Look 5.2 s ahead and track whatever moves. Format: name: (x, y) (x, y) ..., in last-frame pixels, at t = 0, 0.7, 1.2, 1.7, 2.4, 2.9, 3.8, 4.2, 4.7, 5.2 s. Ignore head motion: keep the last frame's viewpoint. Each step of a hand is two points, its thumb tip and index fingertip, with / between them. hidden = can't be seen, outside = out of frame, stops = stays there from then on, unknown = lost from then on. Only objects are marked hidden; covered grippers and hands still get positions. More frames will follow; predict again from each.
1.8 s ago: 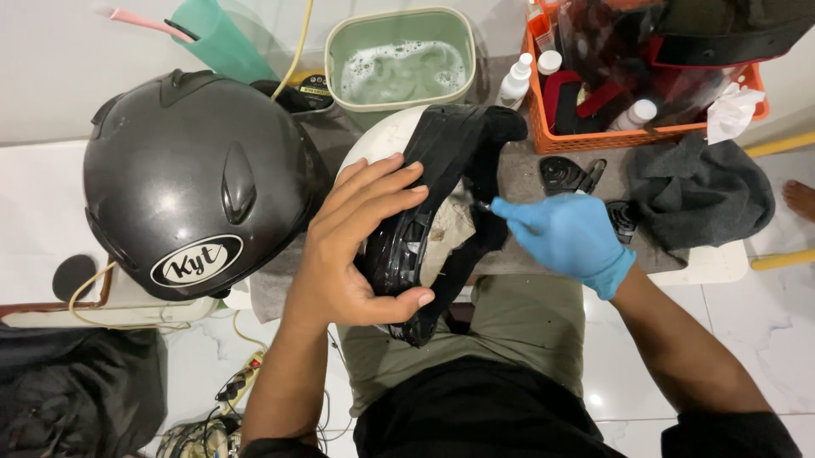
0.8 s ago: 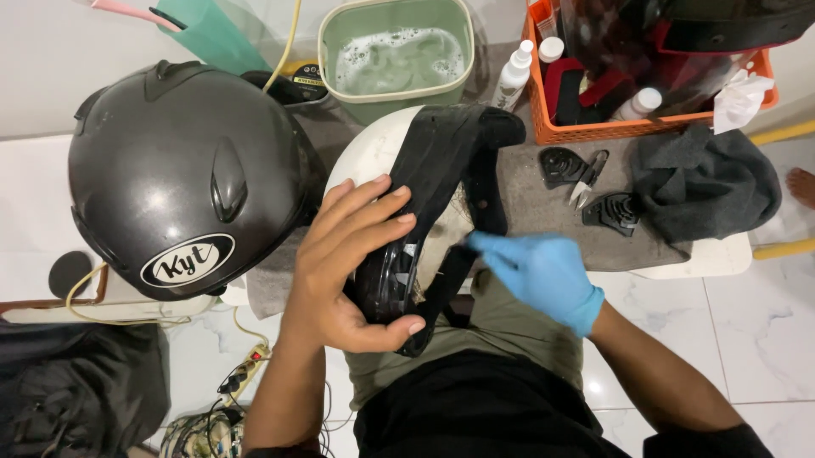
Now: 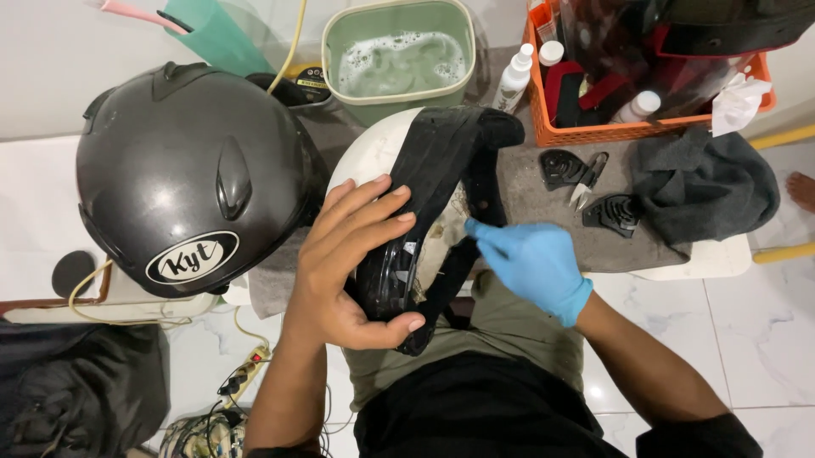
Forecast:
white and black padded helmet liner: (420, 216) (418, 219) (412, 221) (414, 223) (406, 235) (431, 210) (415, 199) (407, 202) stops
clear-handled toothbrush: (474, 228) (467, 277) (468, 284) (488, 248) (560, 200) (564, 121) (475, 34) (433, 64) (461, 27) (476, 12)
left hand: (426, 316)/(411, 223) (424, 320)/(408, 226) (420, 341)/(402, 259) (422, 339)/(406, 255) (410, 351)/(388, 266) (430, 334)/(377, 294) (429, 297)/(359, 273) (428, 299)/(356, 275) (427, 298)/(355, 271) (428, 306)/(352, 269)
right hand: (485, 238)/(470, 223) (476, 288)/(456, 271) (480, 297)/(462, 278) (505, 265)/(488, 244) (536, 227)/(554, 243) (530, 155)/(561, 175) (481, 23)/(502, 47) (439, 54)/(457, 64) (458, 14)/(492, 40) (491, 3)/(496, 32)

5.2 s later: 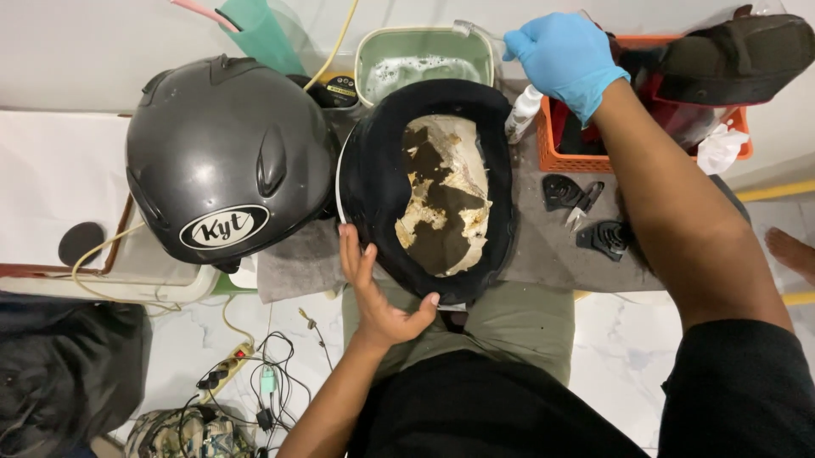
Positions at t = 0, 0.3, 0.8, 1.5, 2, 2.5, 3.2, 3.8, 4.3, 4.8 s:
white and black padded helmet liner: (427, 191) (427, 190) (427, 191) (426, 195) (434, 211) (444, 207) (452, 203) stops
clear-handled toothbrush: (499, 41) (500, 39) (513, 39) (545, 180) (532, 224) (525, 247) (526, 240) (522, 249) stops
left hand: (434, 291)/(371, 247) (438, 296)/(372, 246) (433, 292)/(369, 246) (441, 297)/(342, 243) (410, 307)/(327, 241) (378, 280)/(342, 213) (399, 278)/(344, 210) (407, 288)/(366, 220) stops
right hand: (513, 34)/(514, 60) (513, 31)/(516, 60) (547, 56)/(515, 50) (522, 208)/(521, 201) (513, 252)/(524, 267) (514, 272)/(509, 263) (514, 269)/(535, 285) (508, 273)/(529, 292) stops

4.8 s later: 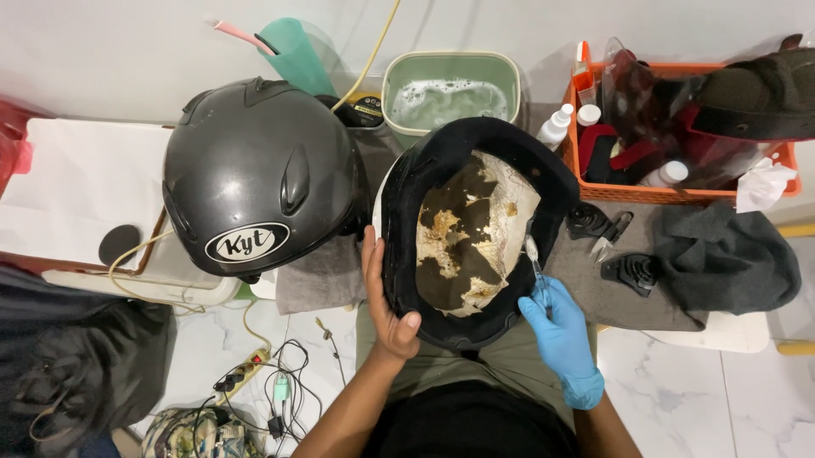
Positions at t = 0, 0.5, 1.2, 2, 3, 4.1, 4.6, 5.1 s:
white and black padded helmet liner: (474, 233) (477, 230) (492, 236) stops
clear-handled toothbrush: (539, 276) (547, 275) (538, 282) (534, 269) (535, 262) (534, 267) (539, 256) (529, 264)
left hand: (416, 313)/(380, 243) (432, 320)/(388, 242) (457, 340)/(460, 300) (460, 338)/(471, 326) (463, 338)/(470, 327) stops
right hand: (525, 300)/(544, 320) (576, 284)/(570, 294) (564, 294)/(543, 278) (557, 282)/(539, 268) (551, 275)/(539, 263) (552, 280)/(537, 266) (553, 267)/(542, 254) (544, 275)/(536, 266)

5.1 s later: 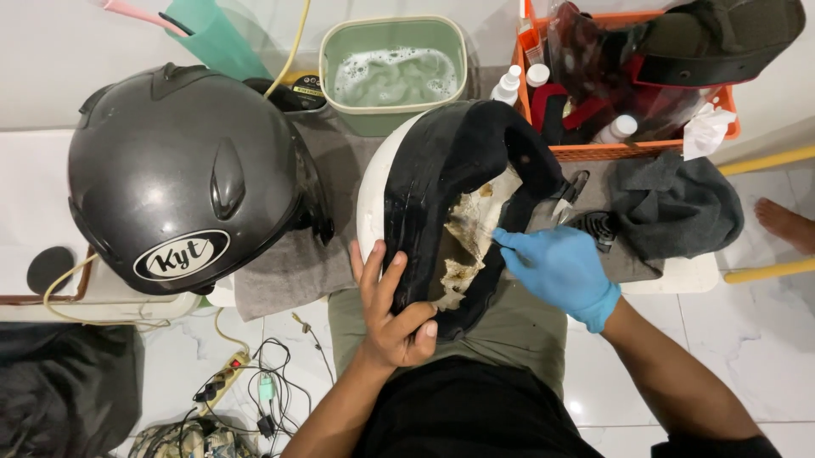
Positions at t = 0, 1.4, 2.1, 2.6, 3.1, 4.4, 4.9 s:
clear-handled toothbrush: (492, 237) (498, 228) (502, 237) (514, 254) (522, 248) (521, 239) (540, 223)
left hand: (434, 325)/(439, 312) (433, 325)/(438, 312) (435, 325)/(439, 317) (444, 326)/(447, 318) (458, 319)/(450, 322) (464, 317)/(456, 322) (465, 315)/(457, 319)
right hand: (508, 246)/(499, 238) (510, 241)/(498, 227) (518, 251)/(503, 232) (531, 265)/(516, 251) (535, 263)/(520, 245) (538, 252)/(521, 232) (550, 230)/(566, 251)

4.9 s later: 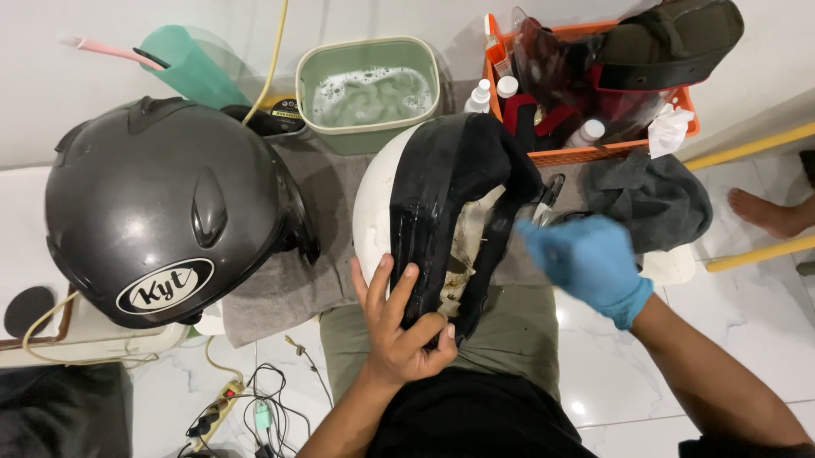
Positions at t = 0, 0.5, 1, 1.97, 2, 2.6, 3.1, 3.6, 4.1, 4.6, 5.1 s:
white and black padded helmet liner: (442, 223) (440, 218) (440, 218) (437, 222) (437, 222) (434, 229) (419, 247) (415, 249) (411, 234) (402, 192) (402, 186)
clear-handled toothbrush: (517, 228) (498, 269) (518, 237) (487, 243) (488, 243) (513, 234) (404, 76) (406, 89) (442, 32) (522, 196) (474, 232)
left hand: (449, 323)/(442, 328) (447, 327)/(442, 330) (445, 328)/(444, 330) (440, 326)/(436, 329) (440, 326)/(436, 329) (427, 330)/(426, 334) (384, 347)/(332, 286) (368, 344)/(302, 273) (377, 326)/(309, 277) (420, 289)/(328, 266) (411, 283)/(320, 240)
right hand: (527, 234)/(544, 253) (512, 277)/(497, 267) (537, 255)/(536, 255) (506, 250)/(490, 239) (504, 252)/(489, 243) (549, 242)/(531, 229) (412, 76)/(419, 83) (429, 88)/(434, 98) (464, 35)/(457, 44) (558, 211)/(538, 196) (492, 243)/(479, 227)

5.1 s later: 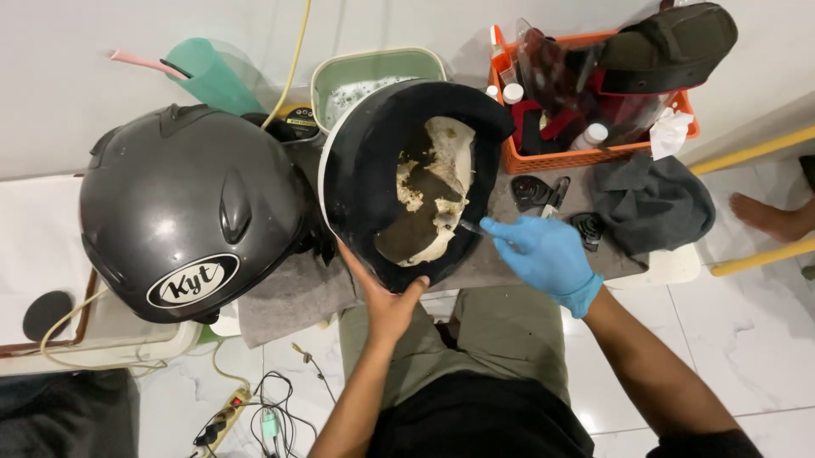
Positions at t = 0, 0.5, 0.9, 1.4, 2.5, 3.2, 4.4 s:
white and black padded helmet liner: (413, 186) (416, 183) (416, 183) (416, 183) (424, 188) (426, 190) (432, 193)
clear-handled toothbrush: (483, 230) (482, 217) (484, 217) (481, 221) (481, 239) (482, 242) (476, 264)
left hand: (422, 281)/(334, 239) (420, 271)/(333, 238) (422, 272)/(335, 236) (414, 275)/(339, 238) (418, 282)/(340, 245) (420, 282)/(342, 245) (421, 291)/(353, 260)
right hand: (501, 241)/(488, 225) (502, 233)/(484, 217) (508, 234)/(491, 218) (502, 240)/(485, 222) (505, 254)/(490, 243) (505, 260)/(491, 246) (490, 279)/(480, 265)

